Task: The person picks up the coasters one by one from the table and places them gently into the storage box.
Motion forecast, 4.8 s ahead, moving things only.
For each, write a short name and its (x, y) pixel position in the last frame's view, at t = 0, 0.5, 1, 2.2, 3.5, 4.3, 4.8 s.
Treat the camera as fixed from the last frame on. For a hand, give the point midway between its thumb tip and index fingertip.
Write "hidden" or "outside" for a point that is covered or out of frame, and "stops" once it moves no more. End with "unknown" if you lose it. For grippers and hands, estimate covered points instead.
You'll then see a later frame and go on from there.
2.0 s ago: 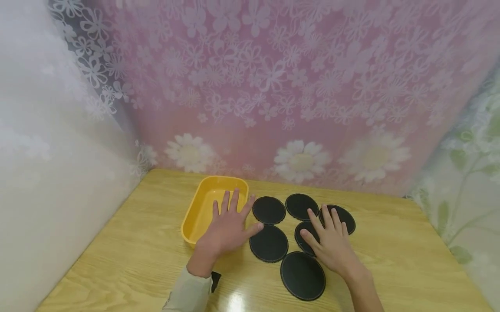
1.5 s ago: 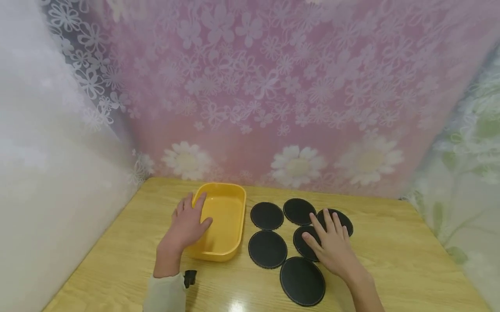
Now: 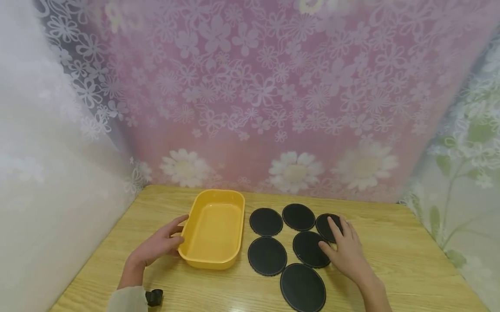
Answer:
round black coaster: (312, 250) (312, 250) (311, 248) (311, 244) (275, 228) (230, 227) (215, 232)
right hand: (328, 230) (323, 242) (320, 246) (323, 239) (292, 219) (250, 220) (232, 224)

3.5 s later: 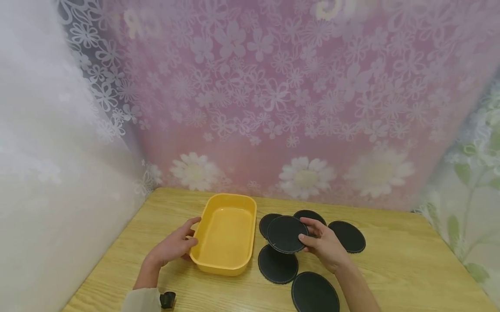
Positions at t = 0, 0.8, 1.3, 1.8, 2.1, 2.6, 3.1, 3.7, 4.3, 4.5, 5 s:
round black coaster: (287, 234) (242, 232) (227, 237) (219, 240) (219, 240) (218, 239) (220, 239) (221, 241) stops
right hand: (304, 225) (261, 225) (243, 229) (233, 231) (232, 231) (232, 230) (235, 231) (238, 239) (237, 239) (237, 239) (235, 243)

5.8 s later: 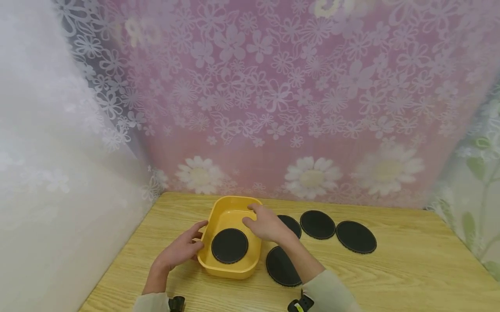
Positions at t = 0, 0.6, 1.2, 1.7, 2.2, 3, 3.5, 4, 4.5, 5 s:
right hand: (249, 212) (291, 221) (313, 246) (320, 258) (327, 276) (329, 286) (331, 288) (332, 287) (334, 281) (342, 277)

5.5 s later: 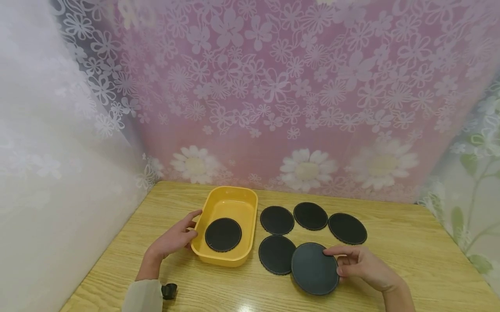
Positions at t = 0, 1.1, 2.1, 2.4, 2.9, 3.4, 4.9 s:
round black coaster: (316, 269) (298, 247) (243, 221) (231, 226) (223, 230) stops
right hand: (336, 259) (320, 239) (261, 218) (248, 219) (240, 220) (239, 221) (240, 229)

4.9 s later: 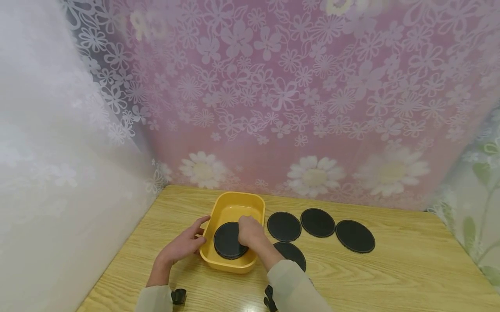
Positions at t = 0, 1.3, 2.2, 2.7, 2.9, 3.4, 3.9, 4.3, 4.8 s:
right hand: (247, 234) (270, 227) (301, 246) (302, 255) (302, 257) (301, 259) stops

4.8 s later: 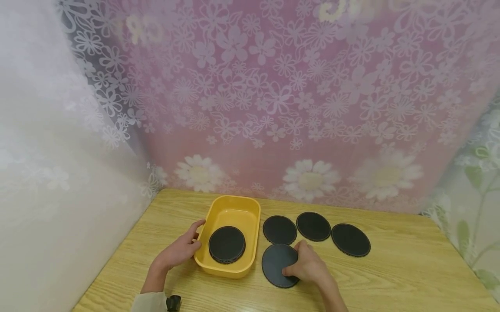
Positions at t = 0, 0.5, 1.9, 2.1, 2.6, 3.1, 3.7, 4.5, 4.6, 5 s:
round black coaster: (281, 265) (282, 265) (280, 238) (281, 237) (280, 237) (265, 238) (237, 234) (224, 240) stops
right hand: (293, 262) (298, 256) (301, 233) (301, 233) (300, 233) (285, 232) (254, 223) (237, 225) stops

